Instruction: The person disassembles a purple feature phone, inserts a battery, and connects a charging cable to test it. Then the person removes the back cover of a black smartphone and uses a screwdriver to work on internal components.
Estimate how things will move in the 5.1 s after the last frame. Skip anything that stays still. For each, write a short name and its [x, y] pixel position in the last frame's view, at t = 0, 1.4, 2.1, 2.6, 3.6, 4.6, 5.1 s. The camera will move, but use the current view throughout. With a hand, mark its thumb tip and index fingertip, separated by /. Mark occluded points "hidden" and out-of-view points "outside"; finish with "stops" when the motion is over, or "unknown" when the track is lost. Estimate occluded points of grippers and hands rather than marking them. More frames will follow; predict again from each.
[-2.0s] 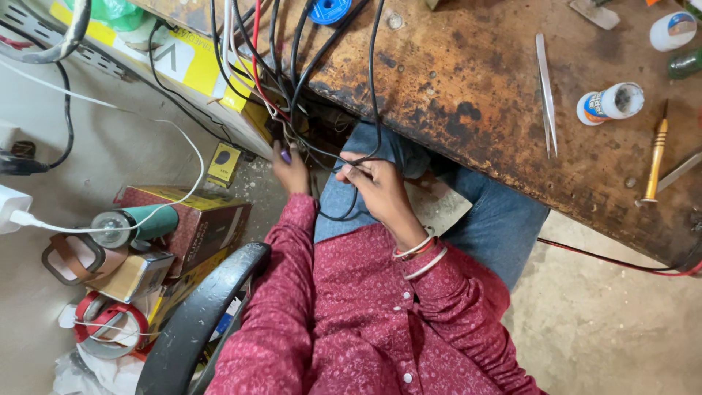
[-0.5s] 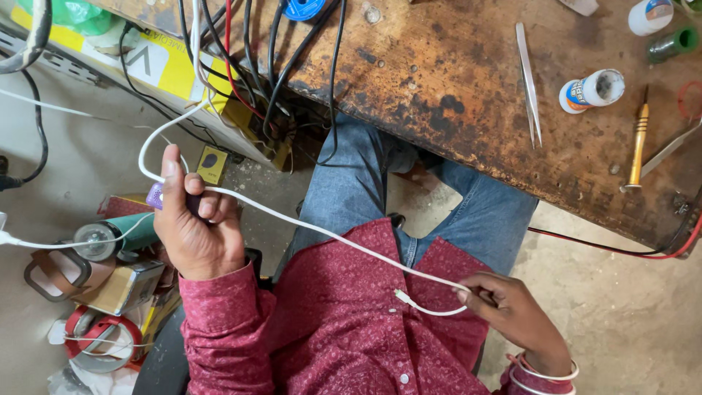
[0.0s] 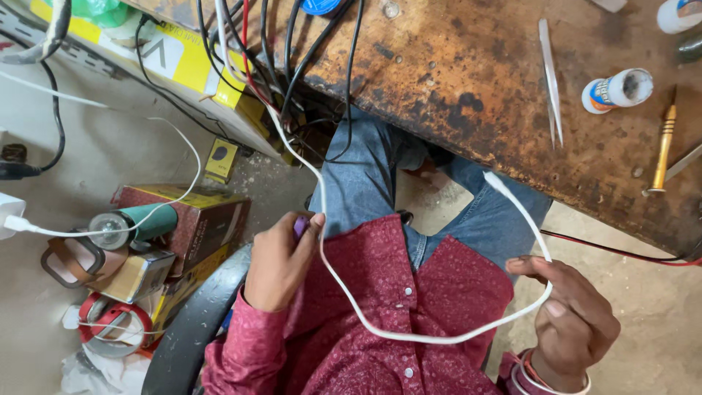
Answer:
purple mini feature phone: [299, 227] [380, 268] [382, 258] [388, 245] [492, 156] [466, 159] [434, 184]
white charging cable: [327, 261] [329, 198] [331, 193] [333, 191] [325, 242] [296, 188] [293, 180]
left hand: [317, 215]/[309, 213] [384, 291]/[392, 245] [396, 271]/[413, 241] [411, 262]/[421, 215] [470, 160]/[481, 85] [401, 55]/[401, 45] [320, 102]/[332, 93]
right hand: [535, 285]/[541, 260] [440, 290]/[452, 262] [440, 275]/[453, 250] [444, 264]/[456, 239] [502, 175]/[517, 137] [448, 188]/[492, 142] [433, 218]/[466, 168]

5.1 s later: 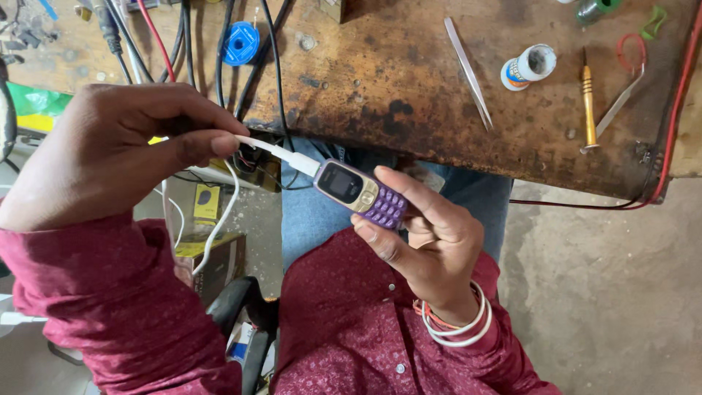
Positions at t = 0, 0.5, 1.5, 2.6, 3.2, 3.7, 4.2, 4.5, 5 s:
purple mini feature phone: [361, 194] [340, 221] [331, 232] [328, 241] [323, 238] stops
white charging cable: [219, 227] [220, 235] [234, 243] [209, 256] stops
left hand: [224, 147]/[238, 133] [206, 156]/[219, 142] [227, 147]/[241, 128] [239, 159]/[250, 144] [239, 151]/[251, 131] [246, 148]/[258, 129] [250, 149]/[262, 129] stops
right hand: [368, 228]/[387, 171] [346, 261]/[368, 200] [330, 275]/[356, 217] [323, 281]/[349, 229] stops

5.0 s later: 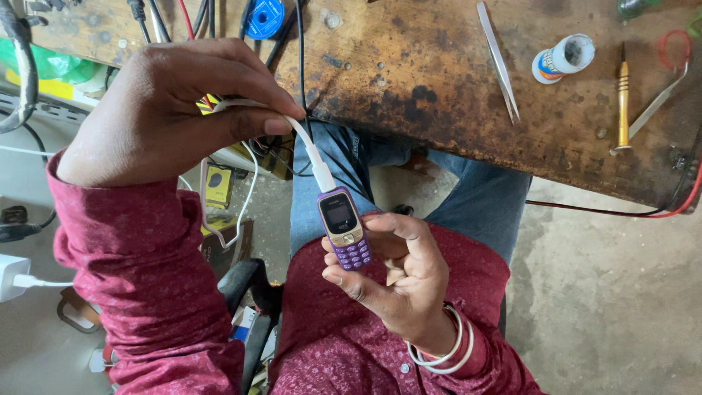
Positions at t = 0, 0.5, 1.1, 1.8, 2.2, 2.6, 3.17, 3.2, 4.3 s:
left hand: [280, 132]/[291, 114] [279, 134]/[289, 116] [280, 133]/[288, 115] [278, 133]/[287, 115] [281, 134]/[288, 116] [276, 134]/[285, 116] [280, 133]/[289, 116] [279, 134]/[289, 116] [295, 197]/[315, 180]
right hand: [337, 272]/[368, 220] [338, 272]/[370, 223] [338, 271]/[368, 221] [341, 269]/[369, 218] [341, 268]/[369, 218] [341, 268]/[369, 217] [341, 270]/[369, 218] [343, 271]/[369, 219] [372, 249]/[375, 206]

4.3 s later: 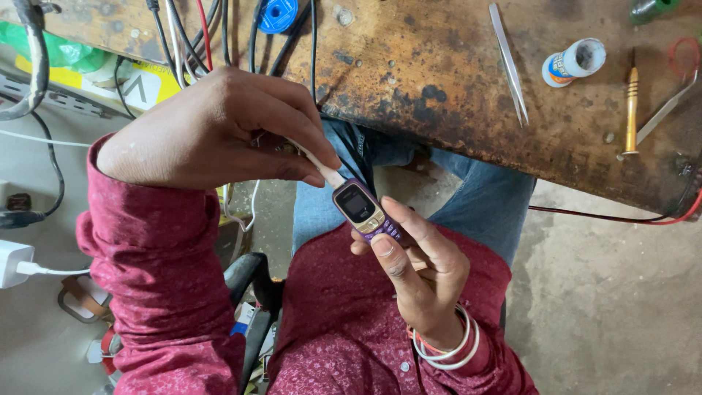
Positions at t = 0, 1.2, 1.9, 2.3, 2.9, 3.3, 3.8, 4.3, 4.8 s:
purple mini feature phone: [367, 215] [365, 216] [357, 203] [343, 218] [336, 213] [338, 214] [370, 207] [373, 200] [288, 148]
white charging cable: [247, 226] [246, 224] [265, 143] [246, 186] [264, 188] [253, 199] [264, 218] [251, 192] [252, 251]
left hand: [312, 186]/[333, 169] [313, 182]/[334, 167] [283, 180]/[285, 180] [323, 227]/[340, 199] [316, 223]/[327, 198] [321, 225]/[328, 203] [286, 219]/[264, 200] [289, 220]/[289, 205] [202, 203]/[209, 192]
right hand: [383, 242]/[387, 200] [380, 241]/[383, 198] [372, 227]/[369, 190] [352, 241]/[356, 204] [343, 241]/[348, 206] [344, 239]/[351, 201] [387, 225]/[384, 188] [398, 222]/[401, 174] [392, 224]/[395, 181]

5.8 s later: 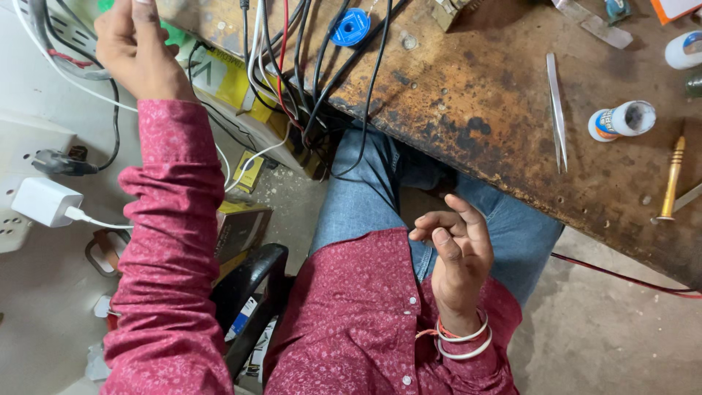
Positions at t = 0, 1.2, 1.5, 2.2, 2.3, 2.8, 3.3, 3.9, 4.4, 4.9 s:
white charging cable: [225, 187] [205, 159] stops
black smartphone: hidden hidden hidden [459, 153] [454, 160] [441, 156] [444, 158] [423, 179] [420, 165] [422, 163]
flat metal pry tool: [595, 23] [595, 23] [595, 23] [595, 23] [595, 23] outside outside [610, 31] [510, 244] [501, 240]
left hand: outside/[146, 0] [587, 13]/[551, 6] [537, 50]/[534, 25] [445, 171]/[480, 115] [439, 157]/[475, 113] [397, 114]/[468, 105] [399, 115]/[469, 109] [374, 136]/[451, 127] [366, 132]/[442, 127] [359, 137]/[436, 125]
right hand: [441, 231]/[450, 197] [438, 229]/[447, 205] [455, 232]/[463, 210] [614, 105]/[629, 92] [607, 49]/[619, 23] outside outside [670, 1]/outside [529, 233]/[517, 224] [494, 243]/[502, 228]

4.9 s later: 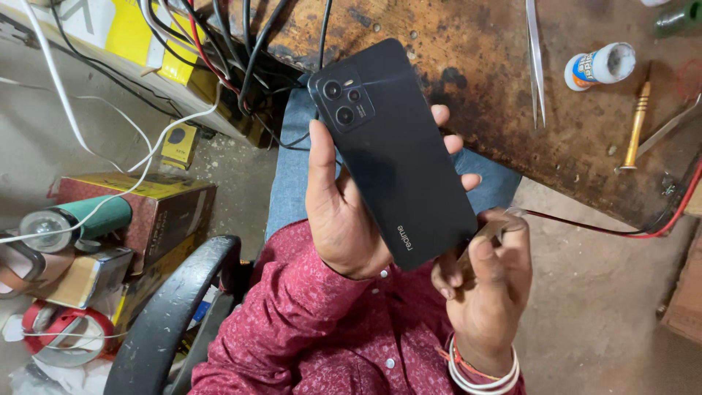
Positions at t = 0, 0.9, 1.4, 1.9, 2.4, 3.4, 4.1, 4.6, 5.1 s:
black smartphone: [393, 155] [395, 268] [326, 281] [311, 284] [298, 284] [301, 262] [314, 266] [343, 279] [349, 304]
flat metal pry tool: [491, 239] [507, 239] [432, 262] [384, 243] [382, 254] [354, 257] [366, 257] [391, 252] [394, 268]
left hand: [308, 126]/[408, 105] [348, 281]/[418, 194] [273, 215]/[336, 196] [261, 217]/[321, 210] [245, 236]/[307, 224] [237, 211]/[293, 186] [260, 223]/[318, 203] [293, 231]/[345, 220] [306, 238]/[360, 238]
right hand: [481, 240]/[486, 219] [525, 223]/[495, 213] [436, 238]/[419, 212] [378, 248]/[380, 220] [379, 253]/[392, 241] [354, 262]/[360, 242] [363, 257]/[367, 243] [390, 253]/[392, 240] [394, 273]/[403, 261]

